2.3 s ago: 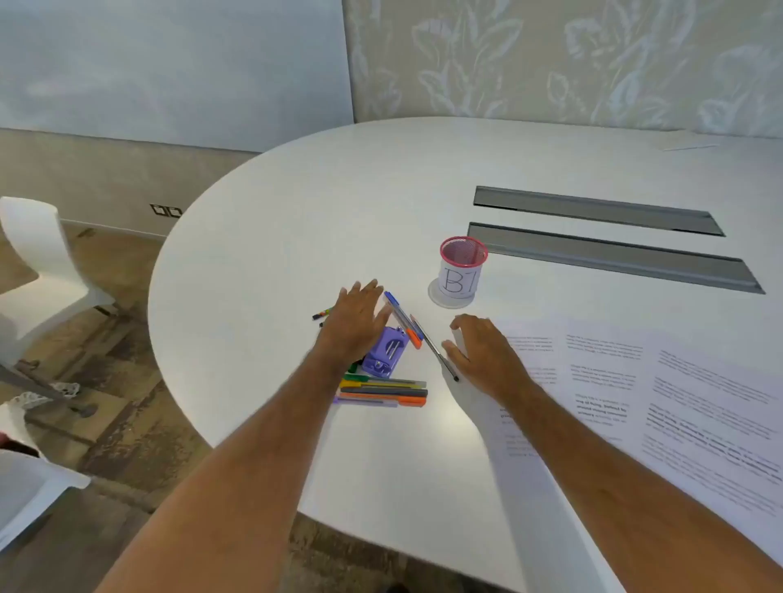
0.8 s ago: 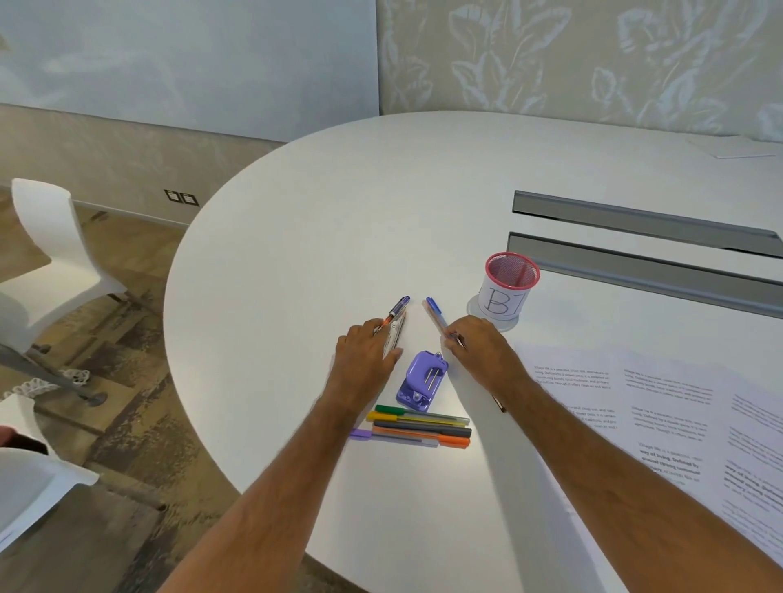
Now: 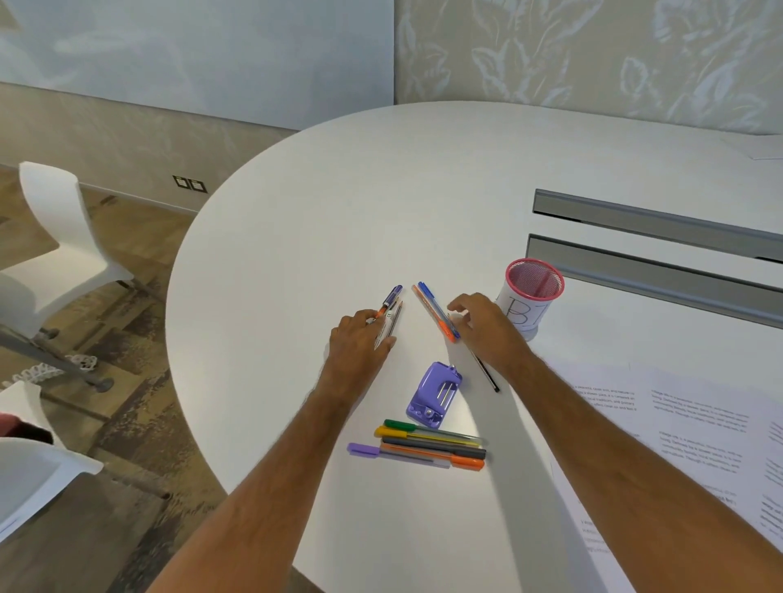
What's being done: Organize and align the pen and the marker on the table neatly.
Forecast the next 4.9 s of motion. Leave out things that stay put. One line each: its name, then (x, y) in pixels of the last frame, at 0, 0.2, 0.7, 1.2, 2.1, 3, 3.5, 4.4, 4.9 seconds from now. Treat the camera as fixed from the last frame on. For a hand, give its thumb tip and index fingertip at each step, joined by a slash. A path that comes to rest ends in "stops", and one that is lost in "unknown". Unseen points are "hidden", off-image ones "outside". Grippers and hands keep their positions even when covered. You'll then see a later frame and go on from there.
bunch of green-capped marker, patterned pen and pencil: (383, 322) (383, 316) (384, 315) (381, 315) (348, 317) stops
blue-capped pen: (438, 308) (438, 308) (438, 308) (405, 319) (376, 311) stops
orange-capped pen: (433, 314) (433, 314) (433, 314) (396, 329) (364, 313) (356, 319) stops
thin black pen: (481, 364) (477, 358) (462, 326) (403, 332) (371, 323) (366, 333) stops
bunch of coloured pens: (423, 445) (423, 445) (423, 445) (423, 445) (423, 445) (428, 447) (412, 451) (336, 404) (363, 362)
left hand: (391, 335)/(380, 317) (391, 331)/(381, 315) (392, 328)/(382, 311) (387, 328)/(379, 317) (352, 339)/(346, 310) (400, 447)/(400, 418) (393, 467)/(397, 440) (321, 420)/(321, 411) (358, 381)/(356, 382)
right hand: (459, 318)/(451, 310) (473, 339)/(474, 330) (463, 319)/(458, 316) (417, 319)/(411, 318) (393, 331)/(385, 320) (454, 470)/(457, 448) (436, 476)/(431, 454) (360, 388)/(356, 394) (386, 352)/(378, 347)

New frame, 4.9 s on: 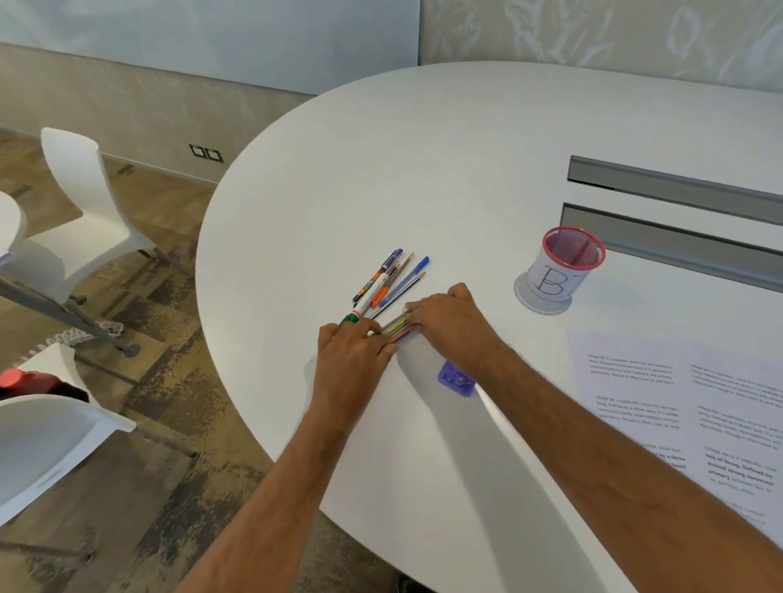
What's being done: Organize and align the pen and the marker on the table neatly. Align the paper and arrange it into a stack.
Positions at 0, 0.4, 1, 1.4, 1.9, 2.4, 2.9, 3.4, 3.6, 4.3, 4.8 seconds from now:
bunch of coloured pens: (394, 329) (405, 301) (413, 287) (401, 306) stops
stack of printed paper sheets: (700, 434) (700, 434) (700, 434) (700, 434) (700, 434) (700, 434) (714, 472) (698, 468) (694, 464) stops
left hand: (388, 348)/(386, 348) (396, 321)/(385, 306) (411, 296)/(391, 266) (413, 298)/(394, 266) (513, 308)/(486, 269) (628, 378)/(589, 326) (671, 424)/(614, 366) (673, 422)/(627, 373) (684, 418)/(639, 372) (671, 381)/(615, 366) (657, 383)/(614, 366)
right hand: (416, 320)/(407, 315) (451, 304)/(438, 296) (494, 325)/(487, 307) (514, 343)/(519, 316) (581, 371)/(598, 338) (686, 422)/(703, 383) outside outside outside outside outside

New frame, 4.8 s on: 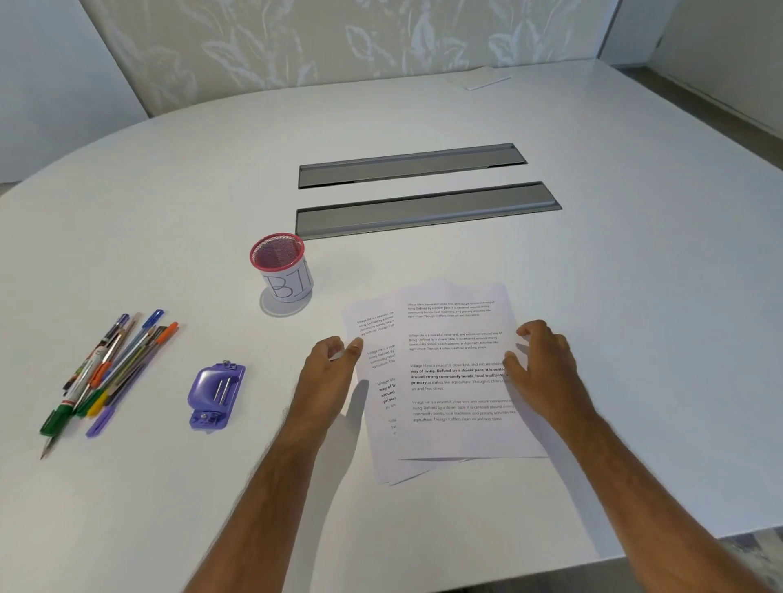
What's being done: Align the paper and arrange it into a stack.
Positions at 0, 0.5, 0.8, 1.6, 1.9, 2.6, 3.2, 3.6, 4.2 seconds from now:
stack of printed paper sheets: (442, 377) (424, 377) (424, 375) (402, 379) (386, 378) (371, 248) (378, 279) (381, 282) (379, 287)
left hand: (353, 336)/(338, 335) (368, 333)/(355, 335) (381, 330)/(373, 333) (367, 345)/(363, 336) (340, 341)/(332, 322) (285, 258)/(283, 230) (309, 264)/(299, 237) (318, 275)/(307, 249) (319, 289)/(314, 271)
right hand: (510, 358)/(518, 340) (457, 362)/(473, 341) (449, 366)/(466, 343) (431, 362)/(448, 343) (436, 353)/(454, 324) (417, 224)/(426, 203) (413, 241)/(429, 214) (412, 259)/(429, 234) (410, 281)/(426, 260)

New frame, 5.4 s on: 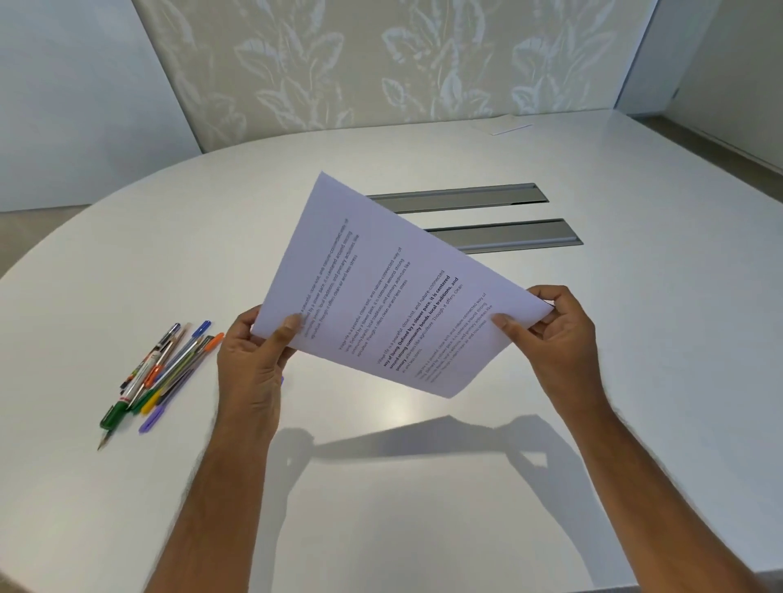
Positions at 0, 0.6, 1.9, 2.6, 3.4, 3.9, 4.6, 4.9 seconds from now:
stack of printed paper sheets: (394, 300) (415, 347) (421, 350) (425, 336) (422, 298) (450, 327) (442, 295) (437, 305)
left hand: (299, 318)/(281, 302) (323, 332)/(319, 330) (358, 366)/(347, 343) (353, 359)/(341, 339) (357, 352)/(346, 323) (366, 365)/(359, 344) (384, 304)/(381, 286) (388, 313)/(392, 290)
right hand: (496, 315)/(524, 298) (502, 321)/(518, 321) (486, 352)/(498, 334) (500, 343)/(526, 327) (487, 327)/(501, 298) (508, 304)/(510, 293) (499, 279)/(506, 267) (485, 299)/(488, 283)

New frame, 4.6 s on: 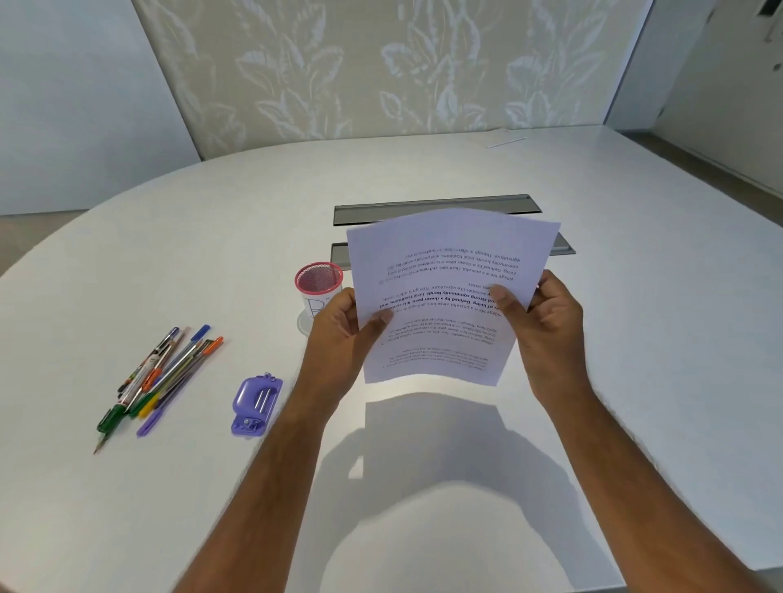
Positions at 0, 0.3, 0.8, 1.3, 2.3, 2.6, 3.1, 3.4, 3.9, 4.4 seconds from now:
stack of printed paper sheets: (442, 300) (437, 309) (434, 317) (431, 317) (394, 272) (415, 287) (431, 307) (426, 319) (426, 333) (424, 322)
left hand: (385, 308)/(383, 291) (389, 316)/(393, 294) (393, 327)/(390, 308) (387, 321)/(388, 310) (351, 308)/(336, 285) (332, 307)/(319, 283) (338, 323)/(328, 315) (344, 308)/(339, 299) (354, 330)/(349, 318) (358, 332)/(351, 318)
right hand: (497, 284)/(504, 273) (483, 304)/(485, 288) (475, 317)/(479, 303) (473, 317)/(477, 303) (495, 317)/(506, 314) (517, 302)/(529, 299) (528, 292)/(535, 291) (521, 286)/(525, 285) (498, 312)/(504, 303) (492, 316)/(502, 304)

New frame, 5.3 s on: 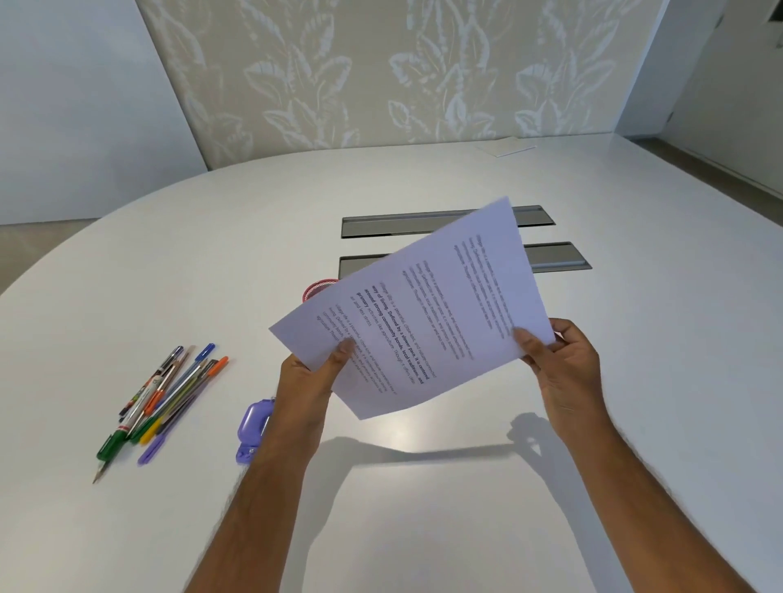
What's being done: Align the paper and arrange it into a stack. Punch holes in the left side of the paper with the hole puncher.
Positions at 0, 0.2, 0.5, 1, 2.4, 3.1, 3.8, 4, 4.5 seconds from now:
stack of printed paper sheets: (420, 313) (413, 301) (411, 314) (416, 374) (398, 440) stops
purple hole puncher: (254, 429) (254, 429) (254, 429) (254, 429) (266, 434) (286, 437) (303, 433) (306, 434) (316, 433)
left hand: (347, 340)/(337, 321) (346, 342)/(334, 320) (352, 365)/(338, 343) (351, 402)/(338, 383) (271, 417)/(273, 400) (310, 416)/(314, 409) (323, 416)/(319, 404) (322, 384)/(319, 380) (320, 374)/(322, 384)
right hand: (519, 330)/(530, 325) (494, 331)/(502, 307) (462, 336)/(469, 316) (461, 355)/(475, 340) (432, 402)/(436, 386) stops

